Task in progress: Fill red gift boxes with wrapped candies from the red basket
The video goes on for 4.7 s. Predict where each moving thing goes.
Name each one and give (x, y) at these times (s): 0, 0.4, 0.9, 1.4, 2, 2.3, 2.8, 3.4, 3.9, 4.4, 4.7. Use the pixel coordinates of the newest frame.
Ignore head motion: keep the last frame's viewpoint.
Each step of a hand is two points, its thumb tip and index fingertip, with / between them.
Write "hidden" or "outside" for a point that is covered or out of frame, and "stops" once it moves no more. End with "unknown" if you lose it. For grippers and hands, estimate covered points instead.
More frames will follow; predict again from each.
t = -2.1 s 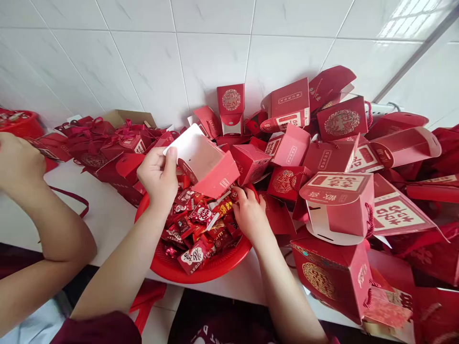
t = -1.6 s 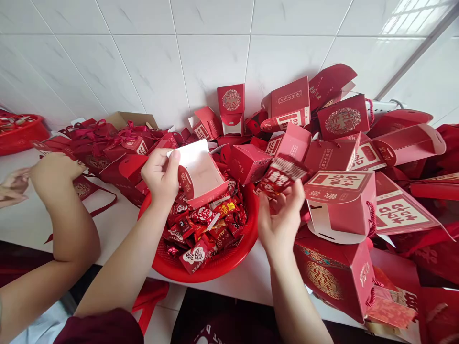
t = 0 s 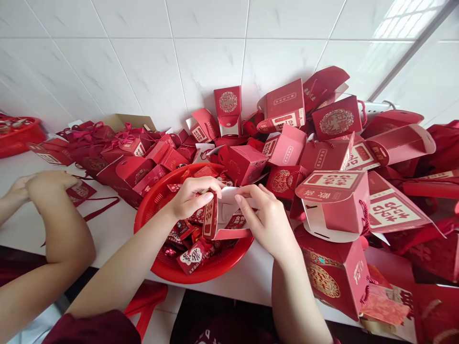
open red gift box with white interior: (228, 214) (230, 214) (222, 216) (228, 211) (223, 200) (194, 182) (195, 181) (193, 184) (190, 178) (194, 183) (192, 181)
red snack packet with striped end: (236, 220) (238, 211) (232, 211) (228, 211) (220, 197) hidden hidden hidden (188, 174) stops
left hand: (215, 196)/(220, 200) (215, 195)/(216, 200) (214, 194)/(221, 199) (216, 190)/(211, 205) (207, 178)/(216, 187) (171, 156)/(186, 148) (182, 157)/(186, 150) (171, 153)/(181, 159) (168, 154)/(172, 148) (173, 158)/(179, 151) (170, 158)/(175, 150)
right hand: (239, 199)/(235, 199) (251, 200)/(229, 196) (229, 196)/(226, 201) (245, 198)/(237, 198) (245, 183)/(236, 179) (251, 185)/(243, 183) (237, 204)/(227, 200) (223, 207)/(226, 190) (229, 202)/(227, 192) (227, 209)/(228, 210) (227, 209)/(231, 212)

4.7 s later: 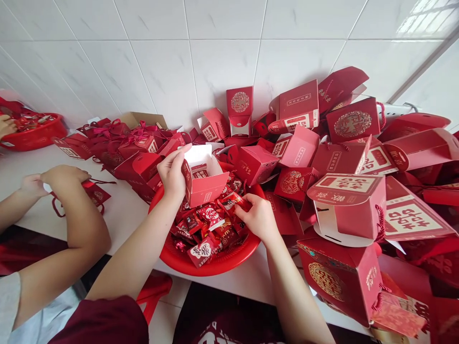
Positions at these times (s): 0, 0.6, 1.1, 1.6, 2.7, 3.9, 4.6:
open red gift box with white interior: (204, 177) (203, 175) (204, 174) (204, 177) (200, 164) stops
red snack packet with striped end: (199, 172) (200, 171) (203, 174) (204, 175) (199, 162) stops
orange-red candy packet with yellow print: hidden (233, 202) (235, 203) (245, 204) (221, 193) stops
left hand: (184, 153)/(189, 147) (183, 154)/(189, 146) (184, 156)/(190, 147) (183, 155)/(193, 148) (190, 160)/(183, 136) stops
right hand: (236, 206)/(239, 209) (234, 205)/(235, 201) (235, 206)/(242, 212) (249, 198)/(251, 199) (249, 206)/(242, 207) (223, 244)/(226, 253) (225, 218)/(224, 225)

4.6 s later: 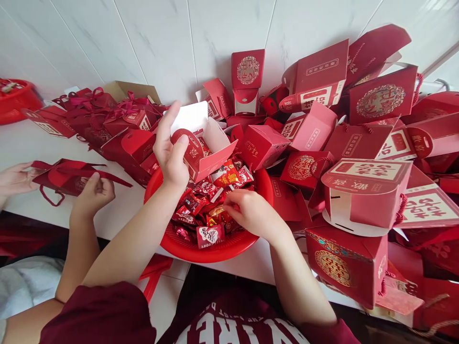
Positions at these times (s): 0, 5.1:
red candy packet with white heart label: (210, 235) (217, 202)
right hand: (227, 204)/(227, 211) (221, 215)/(235, 214)

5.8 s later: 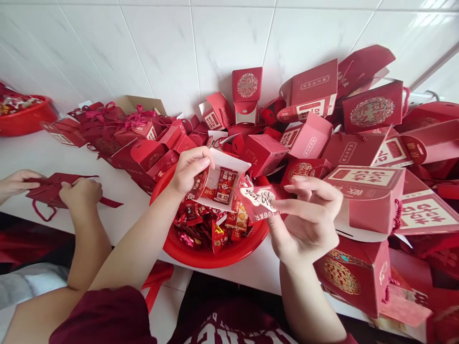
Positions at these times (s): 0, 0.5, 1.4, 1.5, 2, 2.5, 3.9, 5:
open red gift box with white interior: (221, 182) (218, 179) (231, 185) (223, 184) (229, 186) (216, 159) stops
red snack packet with striped end: (226, 185) (227, 181) (231, 187) (228, 187) (231, 190) hidden (217, 153) (216, 154)
red candy packet with white heart label: (258, 200) (218, 189) (230, 202) (227, 202) (232, 203) hidden hidden hidden
left hand: (210, 159)/(213, 170) (197, 148)/(204, 165) (213, 159)/(226, 154) (205, 150)/(216, 145) (221, 162)/(208, 175) (192, 136)/(192, 150) (194, 136)/(195, 150) (193, 134)/(195, 145)
right hand: (273, 204)/(275, 206) (252, 194)/(233, 192) (259, 199)/(254, 194) (260, 199)/(255, 195) (258, 202)/(253, 198) (239, 227)/(229, 236) (222, 219)/(219, 221) (242, 217)/(229, 214)

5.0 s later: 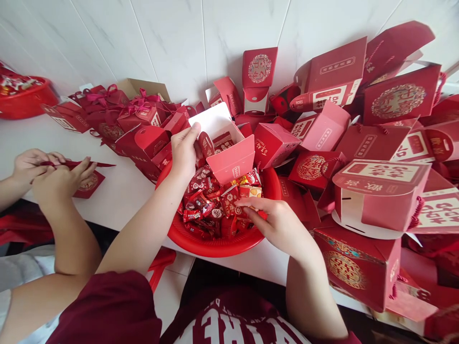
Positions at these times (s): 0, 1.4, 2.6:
red snack packet with striped end: (223, 141) (219, 137) (233, 128)
left hand: (200, 118)/(201, 131) (193, 116)/(194, 137) (187, 129)/(200, 152)
right hand: (248, 208)/(235, 205) (212, 213)/(205, 206) (237, 192)/(245, 168)

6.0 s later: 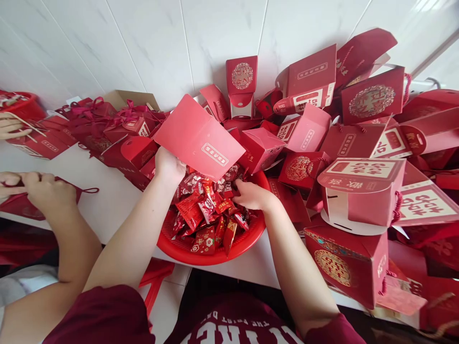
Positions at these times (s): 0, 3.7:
right hand: (236, 199)/(233, 192) (250, 196)/(247, 196)

